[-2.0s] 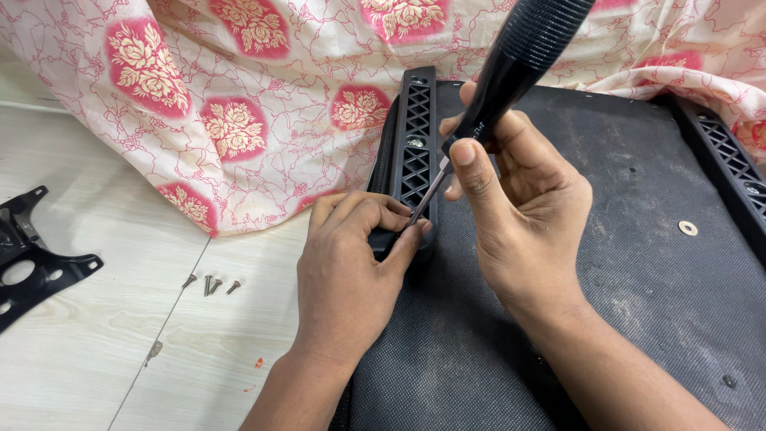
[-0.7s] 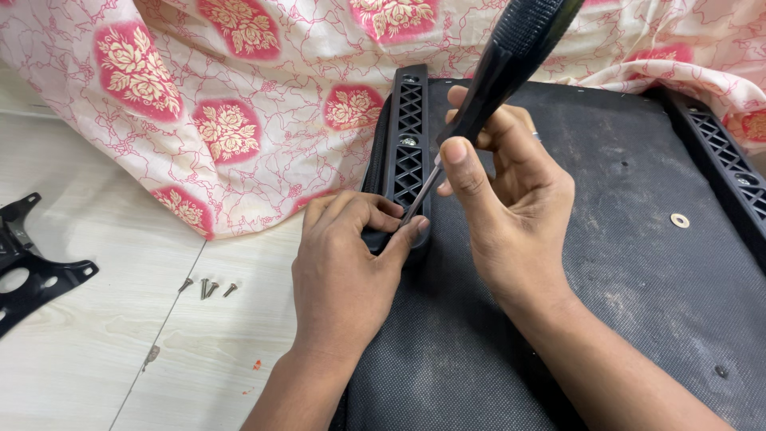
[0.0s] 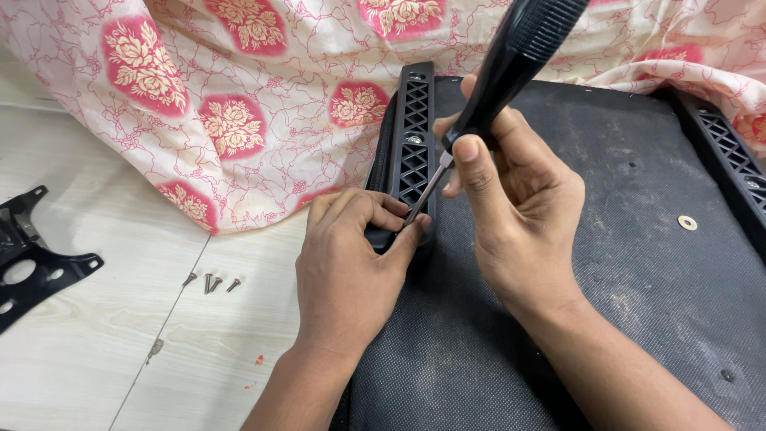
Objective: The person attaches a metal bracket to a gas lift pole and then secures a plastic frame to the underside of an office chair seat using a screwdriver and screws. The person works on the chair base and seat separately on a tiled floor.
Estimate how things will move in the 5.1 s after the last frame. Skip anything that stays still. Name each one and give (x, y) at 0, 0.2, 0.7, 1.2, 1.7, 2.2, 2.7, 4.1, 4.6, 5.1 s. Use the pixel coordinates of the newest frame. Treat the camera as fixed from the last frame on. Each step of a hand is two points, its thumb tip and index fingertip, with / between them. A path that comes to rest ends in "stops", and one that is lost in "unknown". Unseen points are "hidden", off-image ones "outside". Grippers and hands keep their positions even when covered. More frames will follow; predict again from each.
black-handled screwdriver: (486, 103) (492, 105) (492, 105) (489, 105) (490, 106) (505, 109) (497, 108) (478, 112) (481, 111) (501, 109)
left hand: (425, 226)/(398, 233) (426, 227)/(397, 236) (426, 224)/(409, 223) (426, 225)/(402, 233) (427, 227)/(400, 234) (412, 238)/(399, 228) (419, 230)/(402, 227) (422, 230)/(398, 231) stops
right hand: (461, 141)/(463, 87) (468, 136)/(462, 92) (481, 136)/(471, 96) (470, 137)/(473, 91) (474, 138)/(464, 95) (491, 135)/(463, 95) (475, 134)/(483, 91) (458, 151)/(463, 103) (468, 143)/(461, 105) (485, 138)/(478, 98)

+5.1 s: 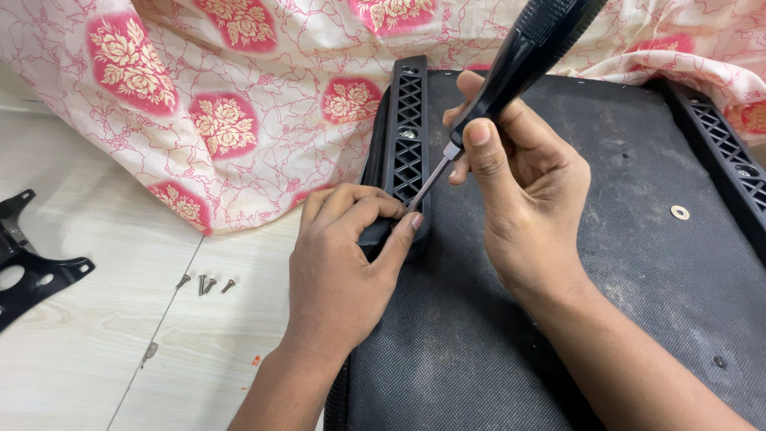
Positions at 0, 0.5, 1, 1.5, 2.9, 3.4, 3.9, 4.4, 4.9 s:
black-handled screwdriver: (491, 99) (498, 101) (509, 107) (486, 105) (525, 109) (457, 154) (445, 171) (441, 172) (439, 174)
left hand: (418, 222)/(400, 223) (418, 227)/(396, 230) (418, 227)/(396, 228) (416, 231)/(392, 235) (414, 228)/(381, 231) (391, 225)/(395, 217) (395, 227)/(381, 226) (404, 234)/(389, 222) (403, 230)/(387, 226)
right hand: (475, 129)/(467, 90) (470, 126)/(469, 80) (479, 120)/(469, 83) (456, 134)/(467, 74) (534, 99)/(504, 94) (448, 142)/(439, 174) (429, 164)/(420, 164) (427, 166)/(421, 157) (424, 170)/(422, 160)

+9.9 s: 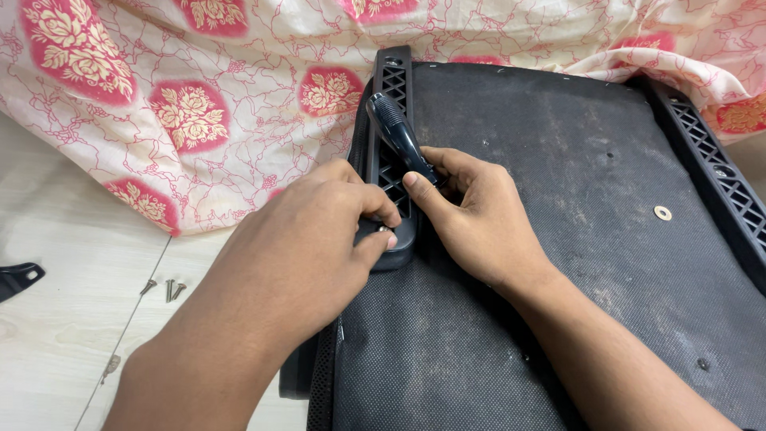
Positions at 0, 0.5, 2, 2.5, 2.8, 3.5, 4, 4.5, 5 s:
left hand: (391, 241)/(388, 230) (390, 237)/(388, 228) (388, 235)/(385, 228) (385, 227)/(385, 223) (387, 236)/(373, 229) (387, 233)/(384, 226) (388, 242)/(380, 223) (393, 243)/(368, 224) (392, 239)/(366, 231)

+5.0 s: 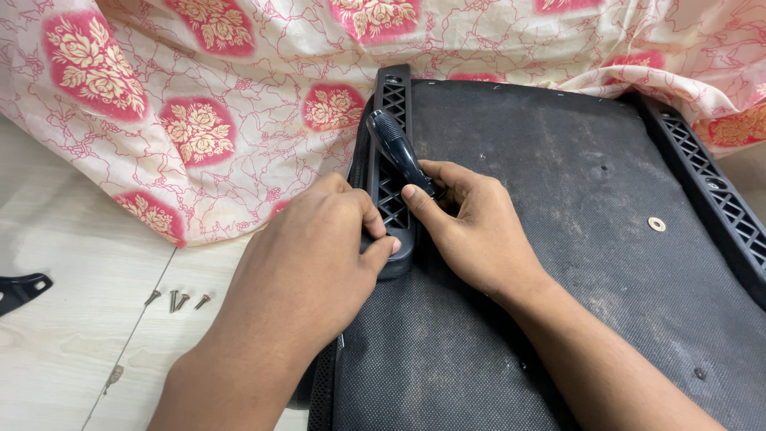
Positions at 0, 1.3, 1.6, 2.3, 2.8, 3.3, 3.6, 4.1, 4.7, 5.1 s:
black-handled screwdriver: (426, 189) (414, 250) (396, 298) (268, 323) (203, 376) (211, 369) (216, 375) (222, 370) (195, 353) (133, 339)
silver screw: hidden hidden hidden hidden (144, 361) (161, 343) (165, 333) (171, 322) (172, 329) (173, 334)
left hand: (393, 249)/(368, 242) (353, 306)/(339, 302) (349, 331)/(327, 321) (220, 311)/(225, 321) (129, 341)/(150, 338) (152, 359)/(163, 344) (162, 343)/(164, 330) (167, 335)/(168, 323) (172, 317)/(179, 302) (219, 303)/(230, 320)
right hand: (408, 191)/(411, 169) (396, 260)/(392, 241) (359, 305)/(378, 260) (251, 313)/(240, 310) (169, 358)/(177, 378) (192, 355)/(197, 371) (199, 358)/(200, 376) (207, 358)/(208, 374) (168, 340)/(183, 348) (103, 323)/(112, 318)

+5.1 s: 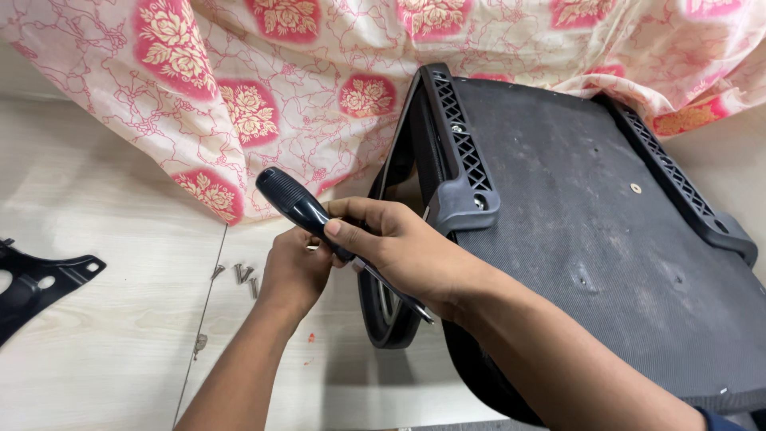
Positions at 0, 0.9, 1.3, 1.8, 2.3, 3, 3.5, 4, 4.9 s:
black-handled screwdriver: (339, 242) (521, 135) (560, 96) (545, 83) (560, 46) (552, 46) (551, 40) (534, 38) (500, 23)
left hand: (333, 240)/(339, 256) (439, 145)/(419, 166) (487, 141)/(437, 161) (477, 141)/(468, 172) (477, 145)/(464, 177) (481, 147)/(470, 177) (480, 148)/(467, 178) (483, 149)/(452, 160) (482, 119)/(465, 116)
right hand: (327, 225)/(308, 230) (530, 119)/(498, 116) (565, 89)/(540, 78) (536, 99)/(517, 102) (550, 50)/(530, 59) (541, 49)/(523, 63) (542, 42)/(520, 56) (523, 46)/(506, 61) (489, 42)/(483, 52)

